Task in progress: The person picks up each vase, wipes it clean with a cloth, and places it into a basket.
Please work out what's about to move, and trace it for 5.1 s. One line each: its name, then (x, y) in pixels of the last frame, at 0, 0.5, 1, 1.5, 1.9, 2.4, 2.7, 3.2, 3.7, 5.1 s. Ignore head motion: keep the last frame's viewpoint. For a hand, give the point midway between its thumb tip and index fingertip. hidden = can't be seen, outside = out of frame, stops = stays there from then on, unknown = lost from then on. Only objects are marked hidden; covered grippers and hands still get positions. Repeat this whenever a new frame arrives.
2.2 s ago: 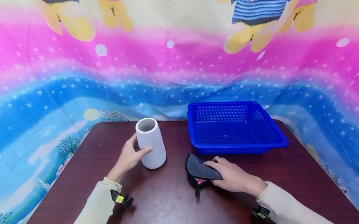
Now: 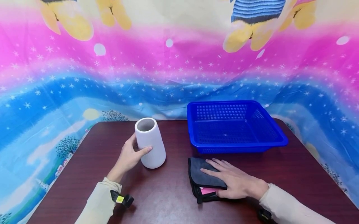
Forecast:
right hand: (211, 181) (211, 182) (209, 181) (209, 178) (210, 177) (213, 173) (215, 170) (224, 155) (229, 147) (231, 146)

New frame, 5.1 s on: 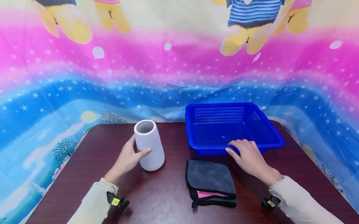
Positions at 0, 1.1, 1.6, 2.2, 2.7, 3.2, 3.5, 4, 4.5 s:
white ceramic vase: (149, 146) (152, 138) (156, 130) (163, 121) (170, 112) (186, 105) (198, 104) (213, 108) (222, 114)
left hand: (149, 140) (152, 134) (156, 127) (163, 118) (172, 109) (188, 101) (200, 100) (217, 104) (226, 111)

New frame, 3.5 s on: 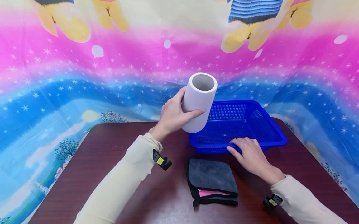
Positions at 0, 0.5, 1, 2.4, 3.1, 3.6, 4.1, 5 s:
white ceramic vase: (199, 103) (213, 106) (223, 113) (223, 128) (224, 127) (226, 129) (224, 131) (224, 136)
left hand: (200, 98) (217, 102) (227, 110) (233, 127) (233, 127) (235, 130) (235, 131) (232, 137)

